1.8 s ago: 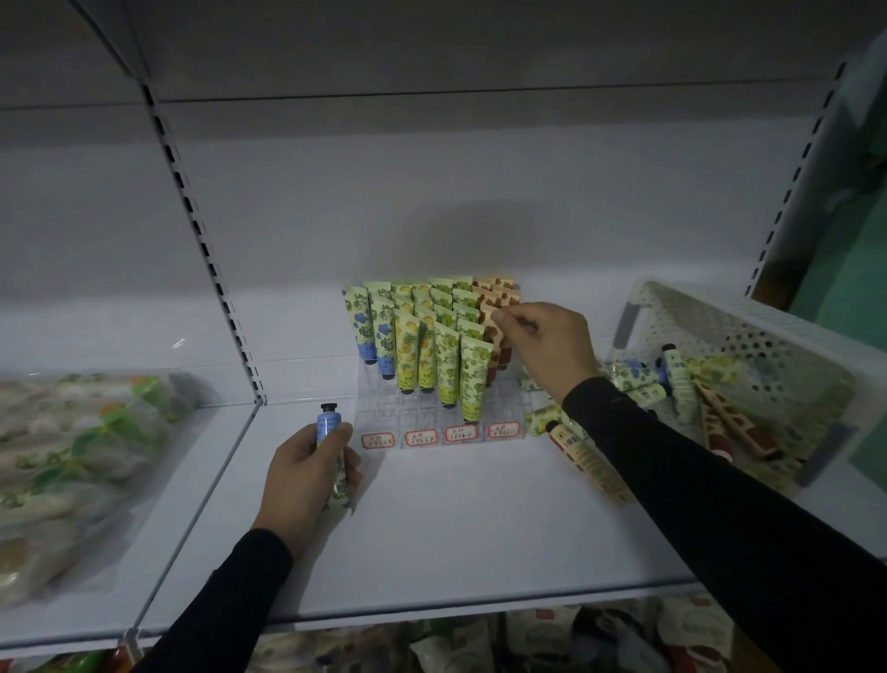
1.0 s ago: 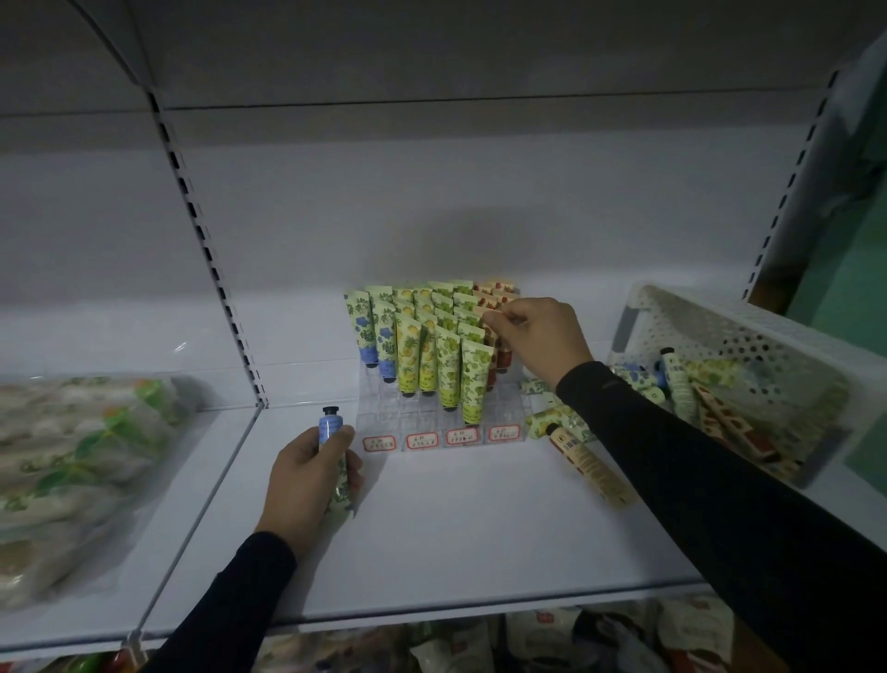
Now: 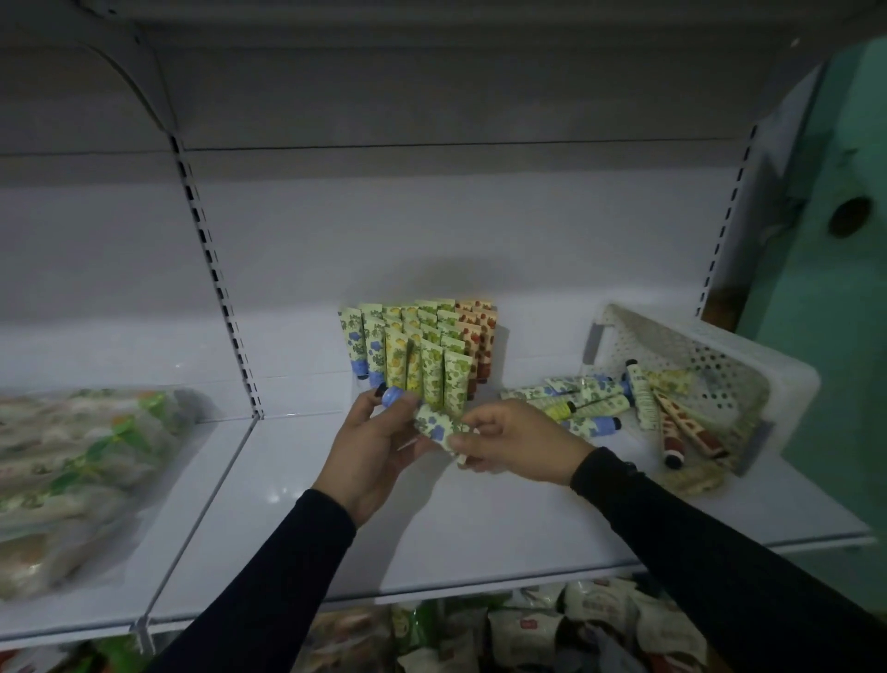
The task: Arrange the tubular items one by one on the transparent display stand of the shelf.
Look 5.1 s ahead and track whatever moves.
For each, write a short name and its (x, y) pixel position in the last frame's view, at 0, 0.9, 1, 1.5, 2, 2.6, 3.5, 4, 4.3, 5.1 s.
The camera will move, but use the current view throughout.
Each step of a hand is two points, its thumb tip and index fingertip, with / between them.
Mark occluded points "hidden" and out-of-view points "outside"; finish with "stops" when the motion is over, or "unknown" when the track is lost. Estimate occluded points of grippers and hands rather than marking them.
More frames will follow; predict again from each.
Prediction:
green tube with blue flowers: (427, 420) (379, 358) (367, 346) (354, 344) (355, 350) stops
left hand: (417, 399)/(411, 396) (348, 465)/(322, 473) (349, 476)/(319, 477) (346, 478)/(327, 445) (348, 477)/(323, 463) (348, 477)/(324, 459) (348, 475)/(322, 464) (385, 447)/(372, 418) (521, 463)/(508, 416) (540, 462)/(546, 450)
right hand: (445, 435)/(446, 438) (398, 325)/(398, 328) (383, 310)/(385, 314) (354, 307)/(367, 320) (353, 320)/(366, 332) (357, 326)/(368, 338) (363, 291)/(394, 317) (498, 329)/(501, 319) (587, 394)/(592, 377) (580, 444)/(574, 420)

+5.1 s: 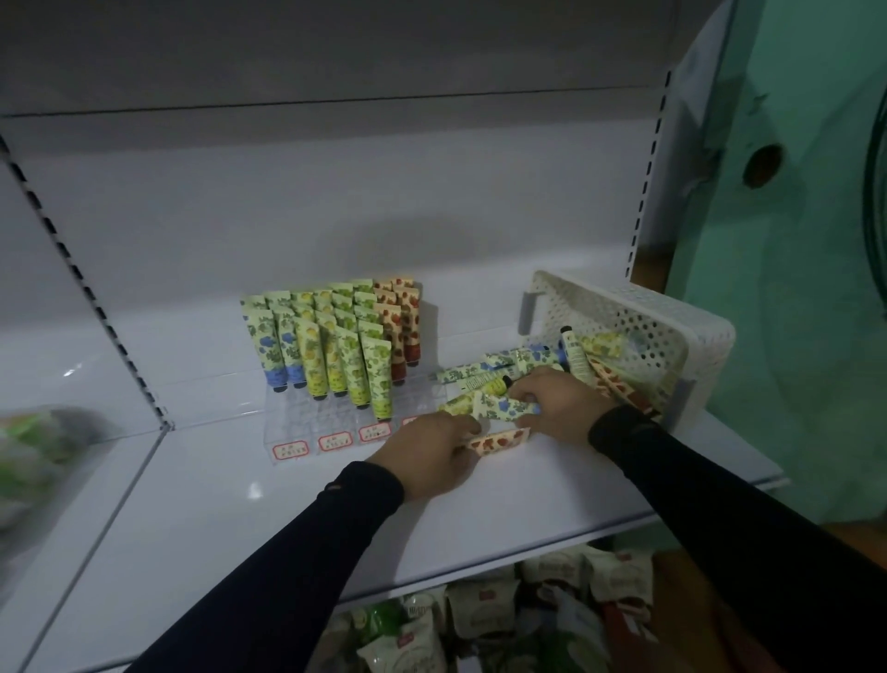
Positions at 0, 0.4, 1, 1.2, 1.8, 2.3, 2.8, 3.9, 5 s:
peach tube with red pattern: (495, 441) (468, 438) (435, 398) (421, 371) (423, 387) (443, 347) (418, 335) stops
green tube with blue flowers: (510, 408) (503, 390) (480, 376) (456, 402) (410, 427) (365, 432) (353, 443) stops
left hand: (472, 444)/(480, 430) (454, 420)/(449, 418) (395, 413)/(400, 412) (391, 389)/(402, 394) (399, 403)/(409, 394) (369, 448)/(367, 442) (361, 449)/(354, 445) stops
right hand: (516, 419)/(510, 394) (494, 401)/(502, 379) (469, 371)/(494, 372) (449, 394)/(466, 388) (438, 364)/(425, 378) (465, 310)/(456, 315) (425, 297)/(423, 301) (408, 305)/(420, 316) (420, 294)/(439, 330)

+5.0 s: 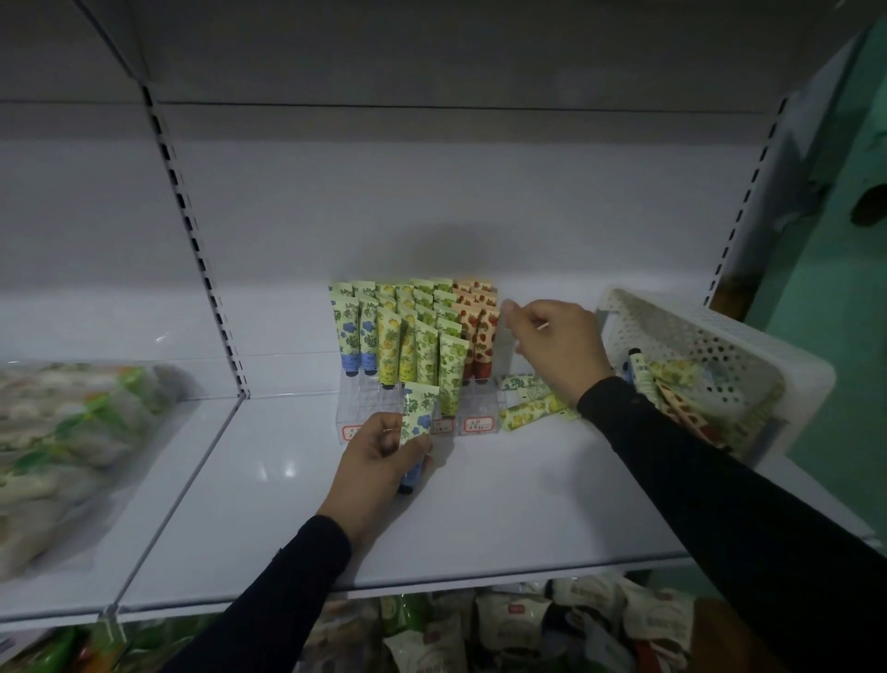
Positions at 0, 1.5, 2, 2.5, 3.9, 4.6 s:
green tube with blue flowers: (414, 433) (367, 335) (367, 347) stops
yellow-green patterned tube: (534, 411) hidden hidden hidden (565, 403) (565, 411)
left hand: (424, 439)/(416, 435) (329, 463)/(305, 455) (328, 465)/(304, 455) (327, 463)/(309, 443) (569, 413)/(557, 360) (559, 408)/(548, 389)
right hand: (507, 299)/(517, 336) (369, 299)/(375, 315) (370, 311)/(381, 335) (370, 314)/(382, 335) (603, 406)/(586, 360) (616, 404)/(586, 392)

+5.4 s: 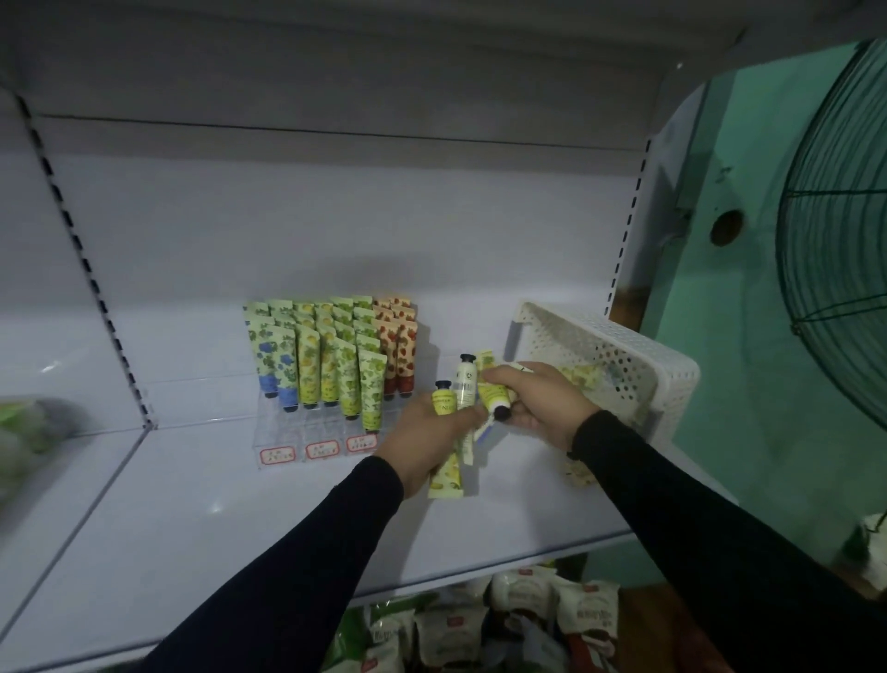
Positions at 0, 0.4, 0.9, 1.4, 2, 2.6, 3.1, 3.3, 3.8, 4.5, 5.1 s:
yellow-green patterned tube: (492, 387) (419, 363) (291, 359) (232, 363) (254, 378) (251, 378) (253, 378) (256, 378) (212, 391) stops
green tube with blue flowers: hidden hidden (206, 407) (194, 418) (198, 418) (198, 418) (199, 419) (198, 419) (209, 417) (256, 450) (261, 371)
green tube with blue flowers: (467, 405) (394, 424) (175, 430) (172, 438) (174, 439) (174, 438) (175, 440) (176, 440) (179, 439) (217, 448) (184, 449)
yellow-green patterned tube: (445, 441) (366, 458) (171, 473) (170, 480) (171, 481) (169, 482) (169, 482) (170, 484) (172, 482) (192, 489) (172, 489)
left hand: (483, 406)/(481, 407) (417, 444)/(411, 414) (205, 434)/(201, 424) (197, 440)/(187, 433) (198, 441)/(190, 432) (200, 441)/(190, 431) (199, 443)/(192, 431) (200, 443)/(192, 432) (204, 444)/(199, 430) (239, 459)/(244, 437) (199, 458)/(183, 450)
right hand: (481, 376)/(482, 379) (432, 355)/(436, 355) (358, 313)/(366, 302) (318, 319)/(327, 324) (328, 340)/(343, 360) (339, 339)/(349, 360) (333, 338)/(345, 354) (329, 339)/(338, 354) (293, 332)/(312, 354) (274, 428)/(285, 440) (269, 329)/(287, 359)

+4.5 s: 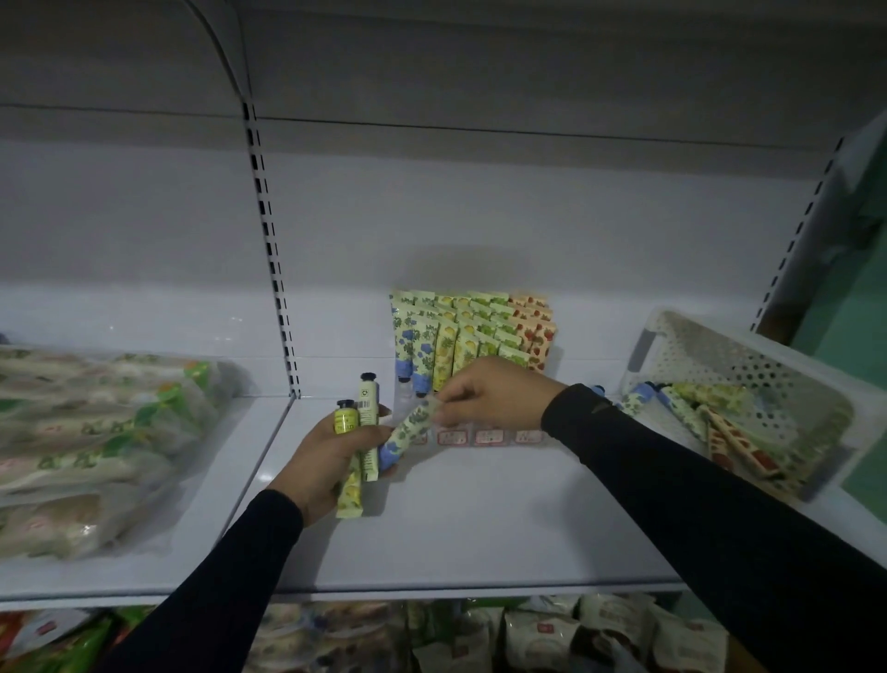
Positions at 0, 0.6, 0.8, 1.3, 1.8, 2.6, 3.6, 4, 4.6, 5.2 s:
green tube with blue flowers: (409, 430) (410, 356) (403, 352) stops
green tube with blue flowers: (369, 423) (325, 418) (319, 416) (317, 414) (320, 413) (320, 413) (410, 419) (407, 421) (413, 356) (401, 368)
yellow-green patterned tube: (348, 458) (325, 455) (324, 455) (322, 455) (322, 456) (322, 455) (346, 457) (350, 448) (316, 458) (318, 462)
left hand: (390, 436)/(388, 416) (346, 430)/(335, 421) (345, 429)/(334, 421) (346, 427)/(335, 421) (346, 428)/(337, 419) (342, 428)/(338, 418) (397, 436)/(390, 430) (398, 411)/(391, 424) (334, 419)/(331, 430) (338, 422)/(333, 434)
right hand: (428, 412)/(437, 425) (424, 318)/(436, 348) (415, 317)/(429, 347) (412, 324)/(417, 339) (416, 321)/(434, 342) (403, 315)/(417, 327) (440, 385)/(452, 412) (401, 426)/(399, 409) (446, 316)/(448, 341) (433, 335)/(446, 365)

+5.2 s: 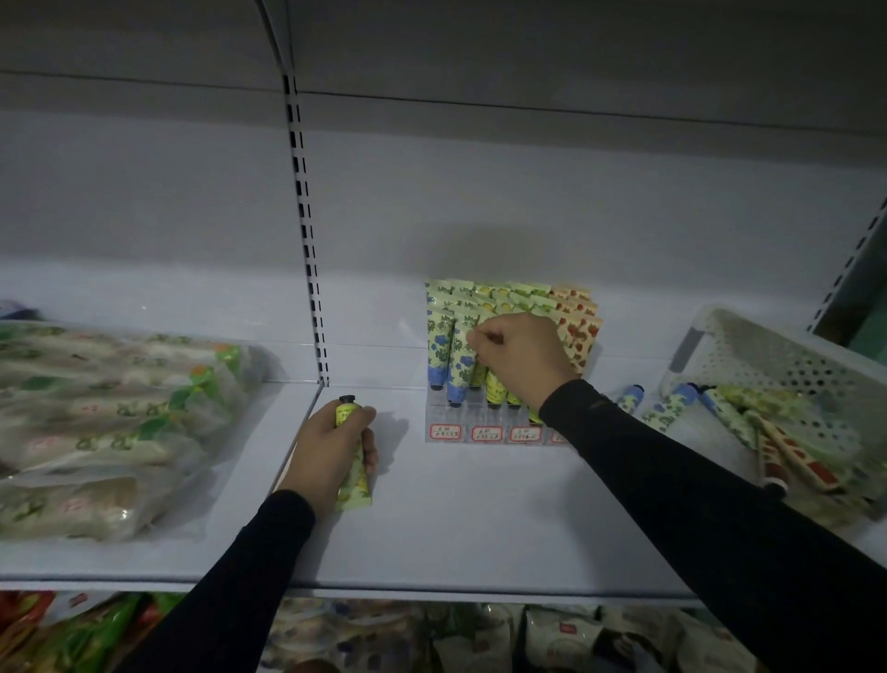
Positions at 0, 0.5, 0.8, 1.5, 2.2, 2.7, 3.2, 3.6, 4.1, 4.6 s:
yellow-green patterned tube: (351, 452) (351, 452) (352, 452) (353, 453) (425, 407) (441, 403) (509, 361) (489, 360) (483, 364) (483, 365)
left hand: (370, 413)/(366, 425) (371, 412)/(367, 424) (371, 413)/(367, 424) (368, 416)/(369, 426) (400, 394)/(394, 396) (428, 431)/(436, 422) (416, 458)/(384, 465) (414, 461)/(385, 452) stops
right hand: (473, 326)/(485, 358) (474, 323)/(494, 354) (472, 322)/(495, 347) (472, 312)/(500, 350) (440, 409)/(436, 389) (460, 377)/(460, 376) (529, 322)/(527, 334) (503, 328)/(504, 342) (493, 327)/(499, 348) (491, 328)/(502, 351)

